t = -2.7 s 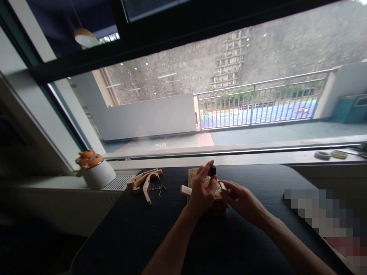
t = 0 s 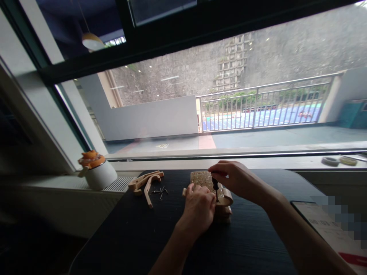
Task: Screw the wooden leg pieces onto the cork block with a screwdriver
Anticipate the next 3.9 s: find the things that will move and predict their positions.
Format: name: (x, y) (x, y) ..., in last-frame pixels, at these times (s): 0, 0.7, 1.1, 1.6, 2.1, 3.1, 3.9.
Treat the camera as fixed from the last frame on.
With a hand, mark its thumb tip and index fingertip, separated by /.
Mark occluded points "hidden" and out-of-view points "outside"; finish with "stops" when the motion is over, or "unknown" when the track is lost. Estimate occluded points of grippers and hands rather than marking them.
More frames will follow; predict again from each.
small black screwdriver: (216, 186) (214, 186) (214, 171) (209, 170) (209, 172) (212, 169) (212, 170)
curved wooden leg piece: (218, 202) (217, 203) (213, 188) stops
left hand: (214, 202)/(216, 204) (217, 214)/(215, 202) (216, 194)/(210, 190) (214, 187)/(211, 184) (214, 188)/(209, 187) stops
right hand: (214, 173)/(207, 173) (211, 173)/(206, 174) (213, 159)/(208, 160) (208, 164)/(203, 164) (208, 164)/(205, 167) (212, 160)/(208, 162) (213, 160)/(209, 160)

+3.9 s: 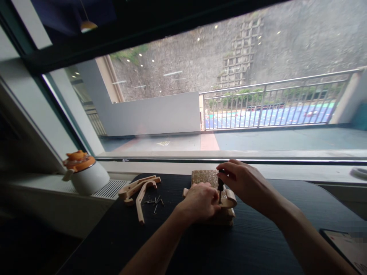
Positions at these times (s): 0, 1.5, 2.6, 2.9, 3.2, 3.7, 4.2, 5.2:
right hand: (221, 172)/(215, 172) (222, 174)/(216, 174) (218, 179)/(207, 180) (223, 172)/(217, 174) (218, 180)/(209, 179) (221, 174)/(220, 175) (218, 179)/(209, 177) (219, 174)/(217, 175)

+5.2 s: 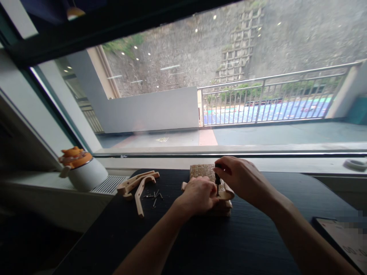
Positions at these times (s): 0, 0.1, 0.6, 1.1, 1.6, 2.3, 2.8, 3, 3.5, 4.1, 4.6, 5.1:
right hand: (217, 167)/(215, 168) (217, 167)/(215, 167) (217, 170)/(212, 173) (219, 171)/(208, 168) (220, 168)/(214, 167) (217, 168)/(210, 166) (213, 171)/(204, 168) (215, 171)/(204, 166) (217, 169)/(208, 164) (219, 167)/(211, 164) (221, 171)/(210, 165) (220, 169)/(216, 167)

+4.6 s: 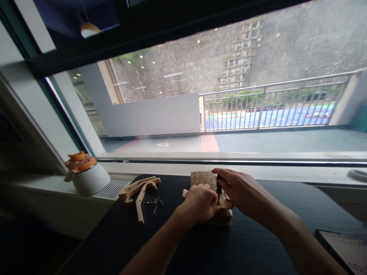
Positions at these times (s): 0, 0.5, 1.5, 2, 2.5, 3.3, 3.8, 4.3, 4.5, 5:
small black screwdriver: (219, 188) (219, 188) (218, 191) (220, 188) (215, 192) (214, 193) (217, 190) (217, 191) (218, 189) (215, 196)
left hand: (219, 209)/(213, 208) (219, 208)/(214, 208) (219, 208)/(214, 206) (219, 208)/(213, 209) (220, 206)/(214, 202) (220, 206)/(215, 202) (221, 206)/(214, 207) (221, 206)/(214, 206) (220, 207)/(213, 208) (221, 206)/(215, 200)
right hand: (221, 179)/(211, 173) (220, 177)/(216, 175) (217, 177)/(212, 179) (219, 175)/(217, 177) (213, 180)/(207, 183) (214, 184)/(206, 185) (216, 181)/(217, 186) (215, 182)/(210, 185) (216, 179)/(215, 182) (212, 183)/(203, 183)

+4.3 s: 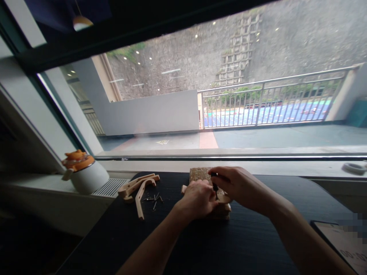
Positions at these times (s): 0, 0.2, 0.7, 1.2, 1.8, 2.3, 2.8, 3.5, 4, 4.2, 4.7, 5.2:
right hand: (214, 178)/(208, 180) (214, 175)/(214, 177) (210, 178)/(202, 179) (215, 172)/(216, 175) (211, 178)/(210, 184) (211, 175)/(216, 186) (211, 173)/(217, 179) (211, 177)/(213, 185) (216, 170)/(219, 178) (214, 179)/(214, 187) (212, 172)/(214, 177) (213, 178)/(208, 180)

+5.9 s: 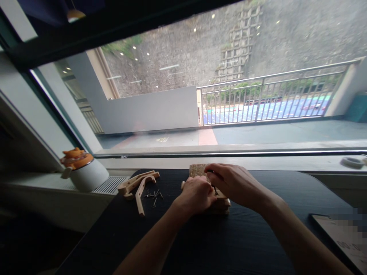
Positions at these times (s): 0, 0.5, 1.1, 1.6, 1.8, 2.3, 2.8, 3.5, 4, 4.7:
small black screwdriver: (213, 186) (216, 180) (218, 180) (219, 179) (219, 180) (218, 180) stops
curved wooden leg piece: (217, 196) (217, 196) (216, 196) (210, 193) (210, 194) (210, 194) (208, 194) (209, 195) stops
left hand: (218, 195)/(211, 192) (218, 197)/(210, 200) (218, 196)/(210, 199) (200, 192)/(202, 185) (195, 190)/(194, 176) (198, 193)/(194, 183) (200, 197)/(195, 185) (202, 197)/(197, 187) stops
right hand: (211, 173)/(207, 177) (212, 170)/(217, 173) (217, 172)/(217, 173) (218, 169)/(215, 172) (217, 171)/(213, 173) (214, 169)/(219, 174) (214, 174)/(212, 175) (212, 172)/(208, 169) (212, 173)/(209, 172) (210, 171)/(211, 172)

